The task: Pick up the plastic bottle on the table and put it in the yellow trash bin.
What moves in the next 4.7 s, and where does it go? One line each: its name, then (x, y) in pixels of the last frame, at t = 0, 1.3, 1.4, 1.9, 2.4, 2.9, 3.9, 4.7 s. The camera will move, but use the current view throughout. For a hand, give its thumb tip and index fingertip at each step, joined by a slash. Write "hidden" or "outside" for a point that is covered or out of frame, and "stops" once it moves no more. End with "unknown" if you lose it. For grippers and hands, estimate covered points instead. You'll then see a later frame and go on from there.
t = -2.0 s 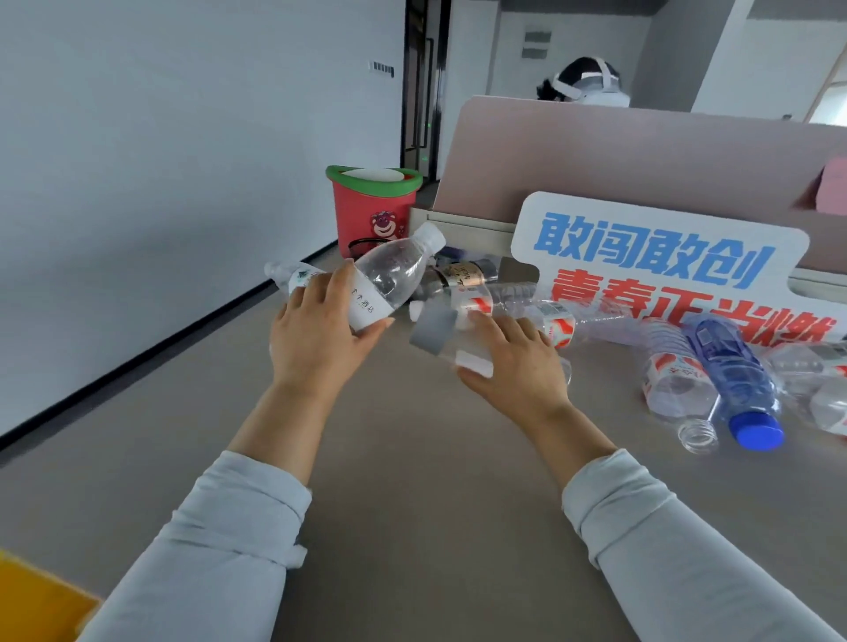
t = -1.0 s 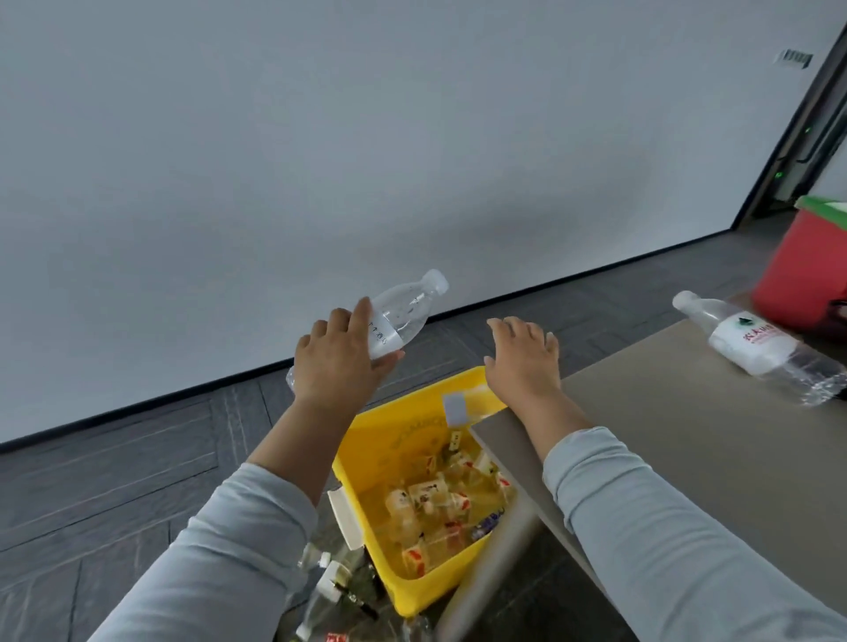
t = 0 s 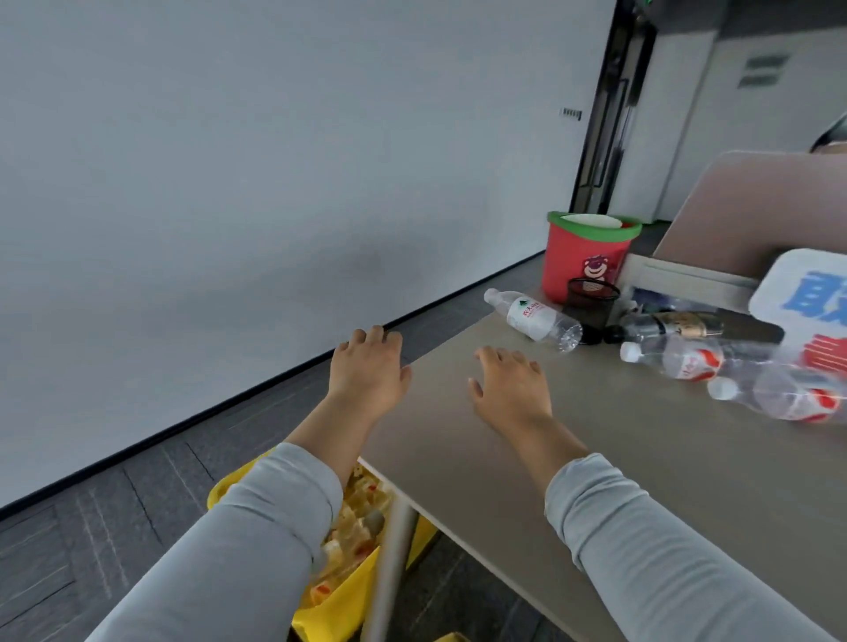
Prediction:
capless clear bottle with red and white label: outside outside outside outside outside (549, 316) (319, 416) hidden
blue bottle with blue cap: outside outside outside outside outside (611, 352) (347, 478) hidden
left hand: (410, 357)/(397, 332) outside outside outside outside (548, 358)/(552, 336) (315, 387)/(312, 347) (481, 363)/(473, 332)
right hand: (471, 372)/(479, 352) outside outside outside outside (616, 365)/(640, 341) (345, 368)/(359, 333) (526, 383)/(541, 348)

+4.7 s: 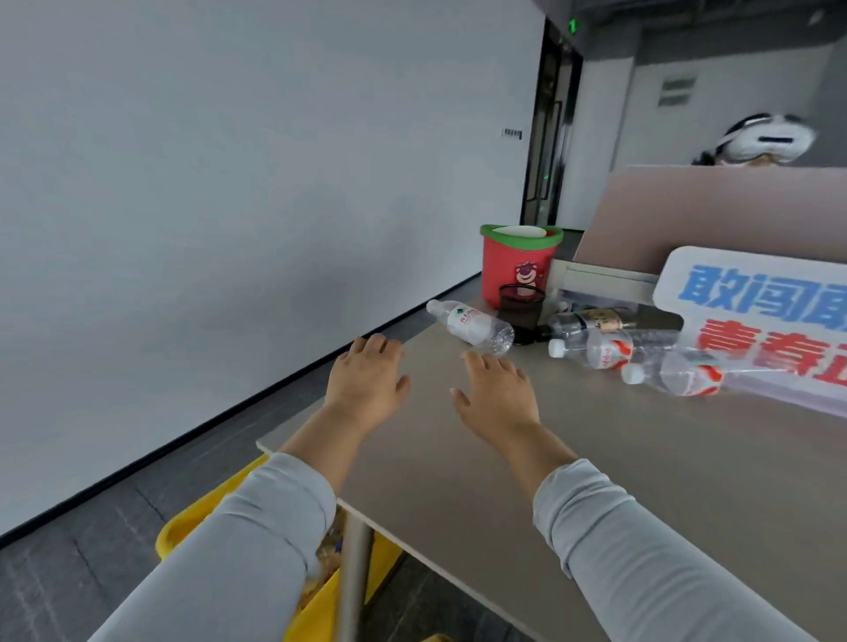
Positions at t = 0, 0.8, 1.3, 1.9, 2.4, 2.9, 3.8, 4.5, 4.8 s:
clear bottle with red label and red cap: outside outside outside outside outside outside (469, 333) (217, 388) (274, 503)
capless clear bottle with red and white label: outside outside outside hidden outside outside (563, 344) (232, 437) (232, 437)
left hand: (408, 368)/(401, 340) outside outside outside outside outside (479, 383)/(482, 332) (222, 415)/(205, 372) (256, 416)/(242, 378)
right hand: (452, 383)/(465, 350) outside outside outside outside outside (545, 390)/(562, 352) (274, 389)/(289, 349) (294, 382)/(305, 352)

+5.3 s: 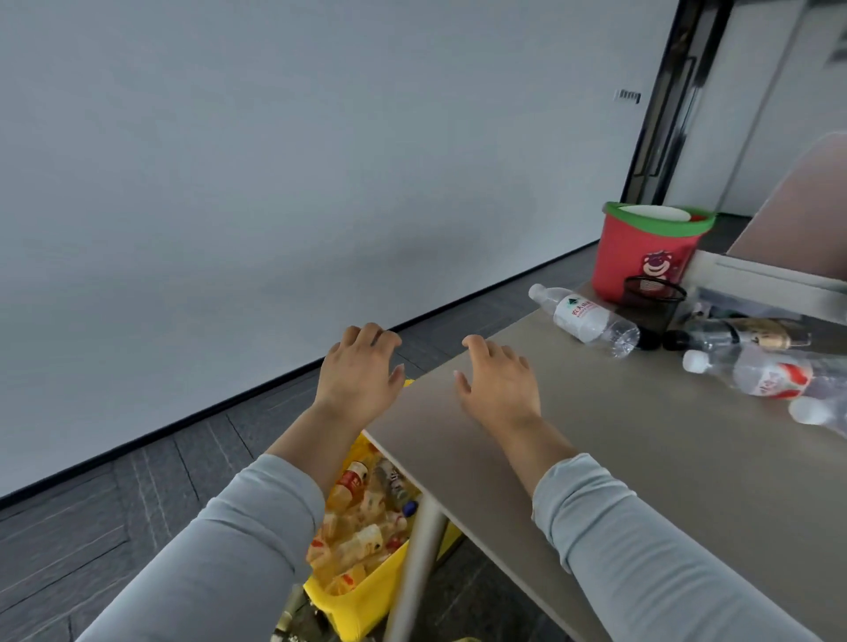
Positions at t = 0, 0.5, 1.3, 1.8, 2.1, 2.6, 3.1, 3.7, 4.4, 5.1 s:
ribbed white-capped bottle with red and white label: hidden (780, 374) (780, 374) (783, 370) (777, 382) (582, 324) (300, 320) (342, 345) hidden hidden
white-capped clear bottle with red and white label: outside outside outside outside outside (725, 298) (403, 276) (387, 491) hidden hidden
left hand: (403, 355)/(398, 329) (663, 403)/(655, 364) (779, 402)/(793, 360) (818, 389)/(823, 331) (822, 406)/(819, 341) (619, 333)/(598, 270) (331, 321)/(287, 273) (363, 349)/(329, 304) (482, 321)/(465, 290) (579, 330)/(625, 285)
right hand: (457, 364)/(467, 336) (753, 417)/(766, 387) outside outside outside (693, 320)/(754, 284) (396, 311)/(423, 264) (403, 336)/(414, 303) (529, 333)/(540, 302) (700, 357)/(714, 331)

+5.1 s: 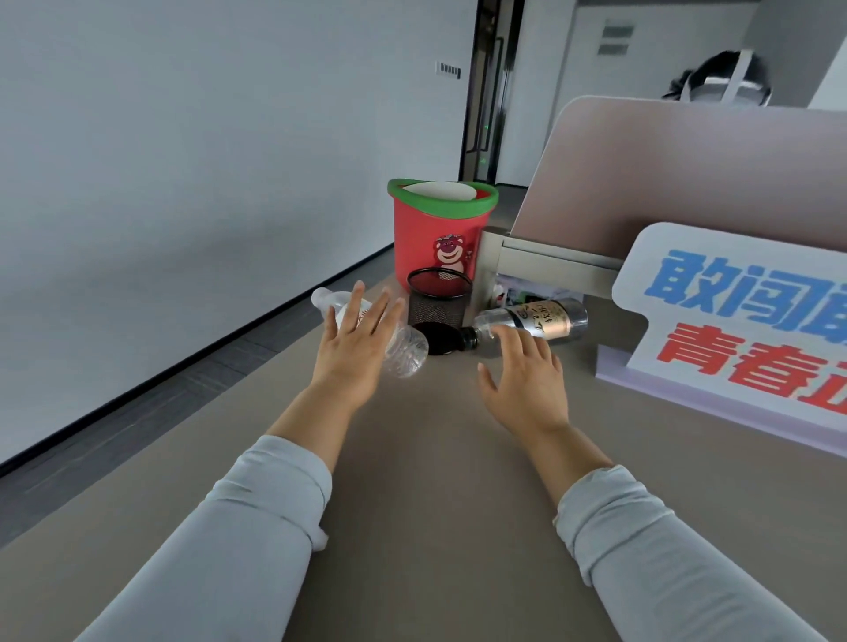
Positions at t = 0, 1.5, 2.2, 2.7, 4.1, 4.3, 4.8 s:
white-label bottle with green logo: (371, 330) (223, 338) outside outside hidden hidden hidden
black-capped bottle with gold label: (529, 323) (417, 350) (31, 415) outside hidden hidden hidden
left hand: (353, 350)/(396, 286) (287, 363)/(260, 281) outside outside (754, 470)/(736, 403) outside outside
right hand: (482, 363)/(493, 329) (393, 381)/(421, 316) (34, 444)/(55, 340) (90, 414)/(100, 364) outside outside outside

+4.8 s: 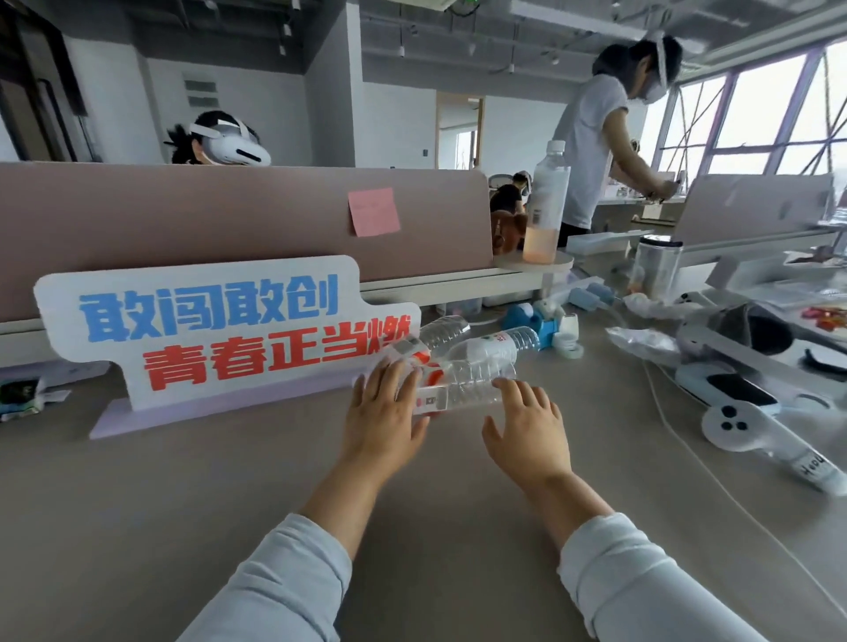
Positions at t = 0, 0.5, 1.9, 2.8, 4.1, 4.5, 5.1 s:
ribbed clear bottle with red and white label: (443, 388) (442, 386) (363, 313) hidden hidden hidden hidden
ribbed clear bottle with white label: (490, 349) (490, 349) (469, 366) hidden hidden hidden hidden
left hand: (419, 445)/(408, 389) (448, 404)/(435, 342) (376, 353)/(329, 294) unknown
right hand: (488, 415)/(494, 377) (506, 388)/(513, 356) (436, 392)/(452, 339) unknown

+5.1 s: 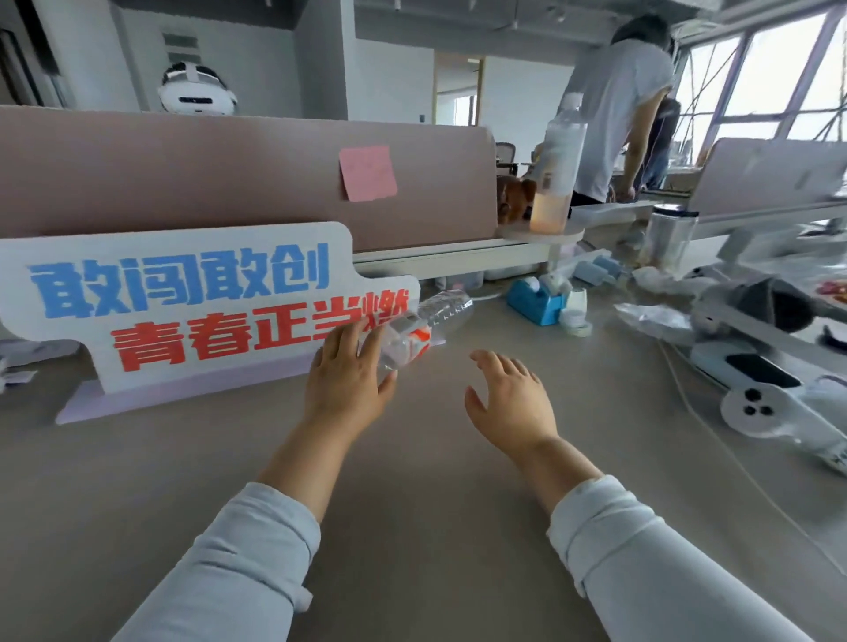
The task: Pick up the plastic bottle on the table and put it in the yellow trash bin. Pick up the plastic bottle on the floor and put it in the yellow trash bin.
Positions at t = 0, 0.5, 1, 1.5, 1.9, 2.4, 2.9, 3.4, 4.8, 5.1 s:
white-capped clear bottle with red and white label: (413, 335) (417, 335) (361, 357) hidden hidden hidden hidden hidden hidden hidden
left hand: (390, 386)/(375, 337) (428, 352)/(414, 305) (365, 419)/(347, 346) unknown
right hand: (468, 382)/(471, 348) (504, 374)/(509, 343) (454, 398)/(454, 364) outside unknown

